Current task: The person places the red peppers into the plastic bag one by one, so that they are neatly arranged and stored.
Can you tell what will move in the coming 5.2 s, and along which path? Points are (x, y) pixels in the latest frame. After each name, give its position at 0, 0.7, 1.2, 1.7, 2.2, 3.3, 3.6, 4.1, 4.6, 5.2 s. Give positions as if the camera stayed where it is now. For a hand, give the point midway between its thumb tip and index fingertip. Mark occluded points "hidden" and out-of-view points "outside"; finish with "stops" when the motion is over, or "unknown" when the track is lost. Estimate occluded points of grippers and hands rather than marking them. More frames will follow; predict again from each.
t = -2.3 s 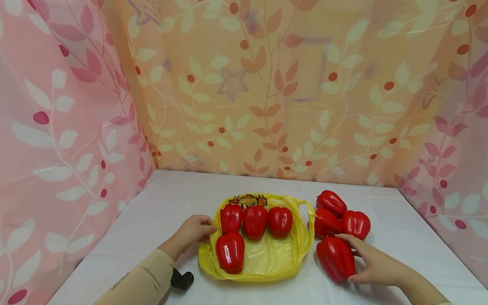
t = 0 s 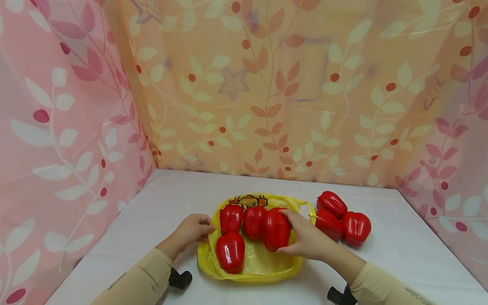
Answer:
red bell pepper: (276, 230) (260, 242) (259, 252) stops
right hand: (276, 232) (263, 244) (259, 254) (257, 251) (258, 251) (268, 239) (282, 228) (321, 210) (346, 212) (359, 219)

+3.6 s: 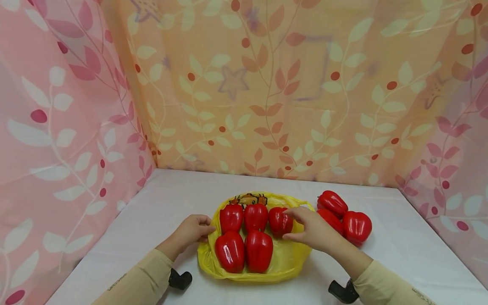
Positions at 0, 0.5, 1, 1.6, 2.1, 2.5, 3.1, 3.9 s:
right hand: (283, 228) (322, 210) (347, 211) (360, 219) (361, 225) (360, 227) (359, 230) (363, 224)

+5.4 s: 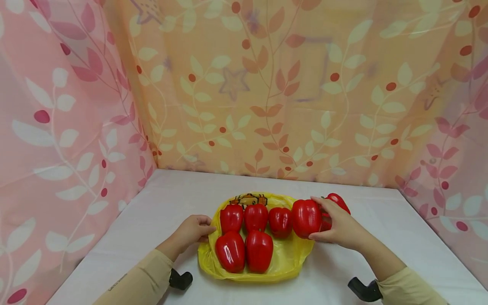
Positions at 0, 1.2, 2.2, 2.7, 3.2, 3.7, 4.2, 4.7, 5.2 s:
red bell pepper: (307, 219) (290, 238) (287, 250) stops
right hand: (310, 218) (291, 237) (287, 250) (289, 247) (294, 238) (310, 220) (330, 213) (327, 220) (322, 223)

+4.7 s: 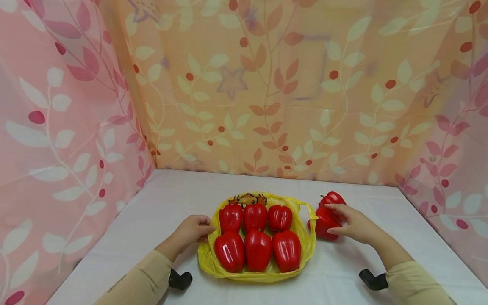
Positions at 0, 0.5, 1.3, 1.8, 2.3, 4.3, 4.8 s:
red bell pepper: (327, 224) (327, 223) (330, 232) (336, 238) (337, 240) (334, 229) (322, 213)
right hand: (326, 219) (322, 223) (327, 229) (334, 235) (340, 240) (340, 231) (327, 216)

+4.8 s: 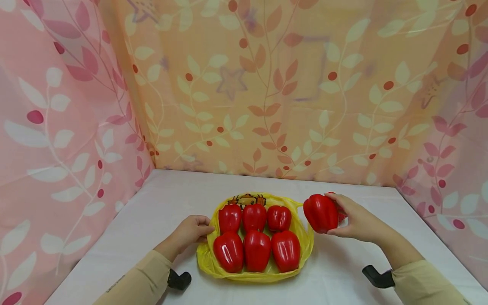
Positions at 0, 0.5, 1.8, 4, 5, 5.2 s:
red bell pepper: (321, 213) (296, 204) (246, 216) (242, 217) stops
right hand: (325, 216) (299, 206) (247, 214) (296, 190) (329, 197) (329, 200)

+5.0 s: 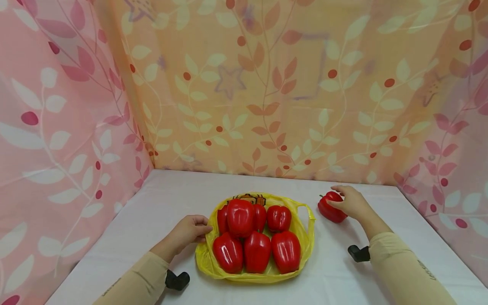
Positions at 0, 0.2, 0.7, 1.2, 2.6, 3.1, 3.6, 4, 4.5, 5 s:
red bell pepper: (332, 208) (332, 207) (331, 208) (331, 210) (331, 211) (330, 199) (314, 192) (297, 199) (278, 212) (274, 219)
right hand: (329, 197) (329, 200) (331, 205) (334, 210) (334, 210) (334, 200) (319, 193) (301, 199) (281, 210) (275, 217)

